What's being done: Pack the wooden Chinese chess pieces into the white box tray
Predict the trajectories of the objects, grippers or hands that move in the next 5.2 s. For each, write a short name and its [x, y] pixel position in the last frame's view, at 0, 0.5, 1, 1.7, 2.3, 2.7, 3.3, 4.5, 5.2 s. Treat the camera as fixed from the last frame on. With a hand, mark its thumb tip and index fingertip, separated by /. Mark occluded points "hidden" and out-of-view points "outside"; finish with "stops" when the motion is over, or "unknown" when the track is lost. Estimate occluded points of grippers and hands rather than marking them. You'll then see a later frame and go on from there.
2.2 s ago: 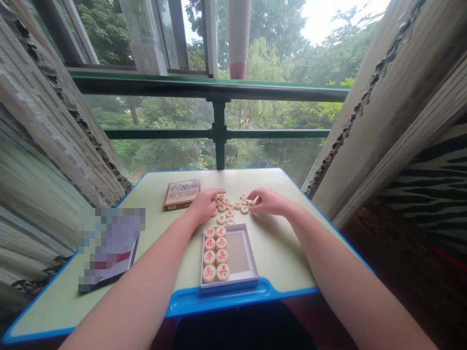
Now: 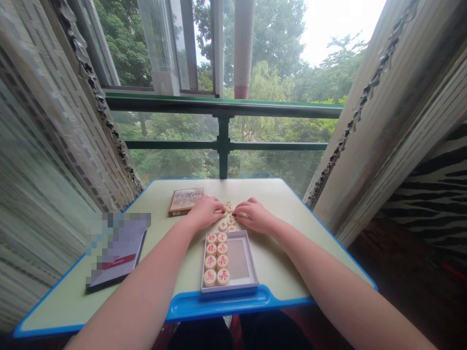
left hand: [224, 214]/[226, 213] [226, 214]/[223, 212] [233, 209]/[231, 206] [225, 206]/[223, 204] [218, 201]/[215, 202] [218, 201]/[217, 201] [217, 198]/[216, 199] [229, 202]/[230, 201] [230, 212]/[228, 208]
right hand: [236, 216]/[231, 215] [238, 216]/[232, 214] [240, 210]/[236, 204] [240, 213]/[236, 211] [231, 216]/[226, 213] [246, 208]/[239, 208] [247, 210]/[242, 209] [245, 211]/[240, 208] [246, 209]/[245, 208]

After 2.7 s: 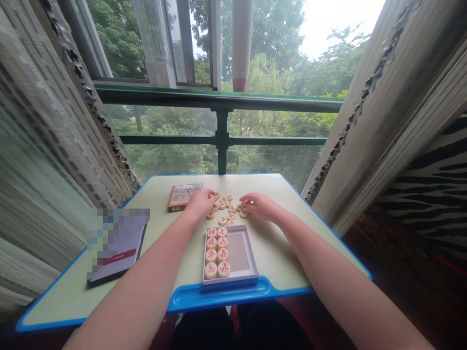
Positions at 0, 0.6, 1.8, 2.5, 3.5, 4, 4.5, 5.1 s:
left hand: [218, 196]/[217, 196] [217, 193]/[216, 195] [229, 196]/[229, 196] [230, 206]/[228, 203] [222, 194]/[217, 197] [222, 192]/[220, 193] unknown
right hand: [246, 203]/[239, 202] [247, 205]/[242, 203] [245, 205]/[240, 203] [246, 203]/[245, 202] [244, 203]/[242, 204] [251, 212]/[246, 209] [241, 210]/[230, 218] [238, 209]/[232, 207]

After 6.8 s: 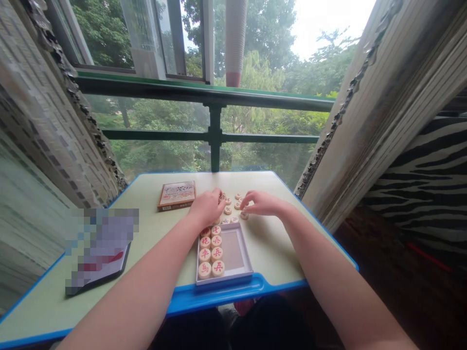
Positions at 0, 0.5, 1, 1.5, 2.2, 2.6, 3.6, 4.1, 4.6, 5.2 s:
round wooden chess piece with black character: [244, 216] [243, 217] [244, 220] [242, 218] [242, 228] [234, 234] [236, 233] [236, 233] [236, 233] hidden
round wooden chess piece with black character: hidden hidden hidden hidden hidden hidden [229, 209] [231, 219] [234, 218] [235, 224]
left hand: [223, 199]/[221, 196] [222, 198]/[219, 194] [223, 200]/[220, 196] [232, 205]/[230, 201] [240, 210]/[236, 207] [237, 216]/[232, 211] [231, 213]/[228, 208] [233, 228]/[231, 218] [238, 230]/[236, 219] [237, 234]/[236, 224]
right hand: [247, 209]/[238, 210] [247, 222]/[242, 215] [249, 225]/[243, 219] [243, 220]/[244, 215] [239, 232]/[238, 226] [237, 238]/[235, 231] [238, 235]/[236, 229] [243, 225]/[244, 219] [238, 225]/[238, 219] [238, 231]/[238, 225]

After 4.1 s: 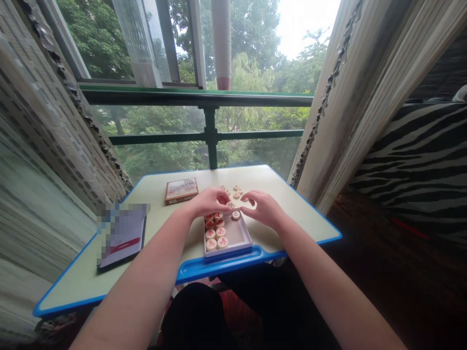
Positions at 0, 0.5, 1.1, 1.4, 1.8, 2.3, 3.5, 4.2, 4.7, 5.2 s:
round wooden chess piece with black character: [231, 205] [234, 204] [235, 209] stops
left hand: [233, 210]/[230, 204] [237, 210]/[235, 204] [237, 215]/[235, 208] [238, 215]/[235, 211] [238, 215]/[236, 211] [238, 216]/[237, 212] [213, 177]/[213, 181] [209, 188]/[216, 185] [210, 191]/[216, 184] [206, 193]/[216, 187]
right hand: [241, 208]/[242, 203] [237, 208]/[237, 204] [237, 213]/[237, 209] [236, 215]/[238, 211] [237, 214]/[238, 212] [239, 213]/[238, 211] [243, 202]/[242, 204] [222, 186]/[219, 187] [223, 190]/[219, 190] [225, 190]/[221, 190]

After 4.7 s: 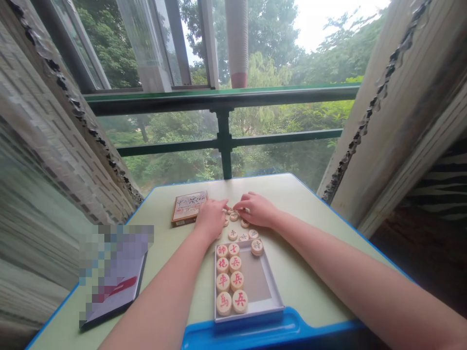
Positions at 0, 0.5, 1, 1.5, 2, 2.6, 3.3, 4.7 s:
round wooden chess piece with black character: [228, 210] [228, 210] [230, 213] [231, 217] [231, 212] [231, 198] [231, 202] [263, 280]
left hand: [223, 211]/[230, 201] [217, 214]/[229, 206] [225, 212]/[232, 207] [229, 213]/[230, 206] [228, 211]/[230, 206] [235, 203]/[231, 192] [236, 204]/[233, 196] [259, 275]/[258, 259]
right hand: [238, 211]/[234, 210] [241, 212]/[235, 210] [241, 214]/[234, 210] [239, 215]/[233, 213] [237, 214]/[233, 210] [236, 200]/[234, 196] [235, 202]/[234, 198] [265, 272]/[262, 261]

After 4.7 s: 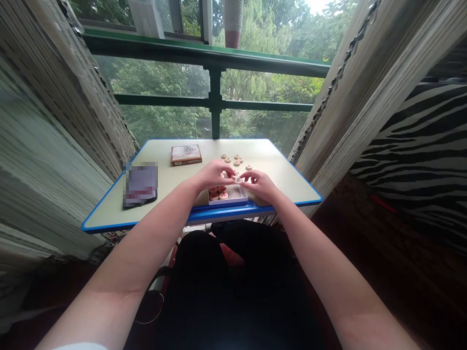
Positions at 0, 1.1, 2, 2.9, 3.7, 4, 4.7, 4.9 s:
left hand: [237, 182]/[237, 177] [239, 186]/[236, 185] [241, 185]/[235, 184] [240, 184]/[235, 184] [241, 173]/[236, 178] [234, 159]/[232, 156] [221, 153]/[223, 151] [221, 157]/[224, 157]
right hand: [241, 182]/[240, 179] [240, 185]/[238, 182] [244, 182]/[239, 180] [240, 179]/[240, 181] [241, 176]/[241, 179] [250, 162]/[245, 165] [235, 156]/[230, 154] [233, 159]/[229, 160]

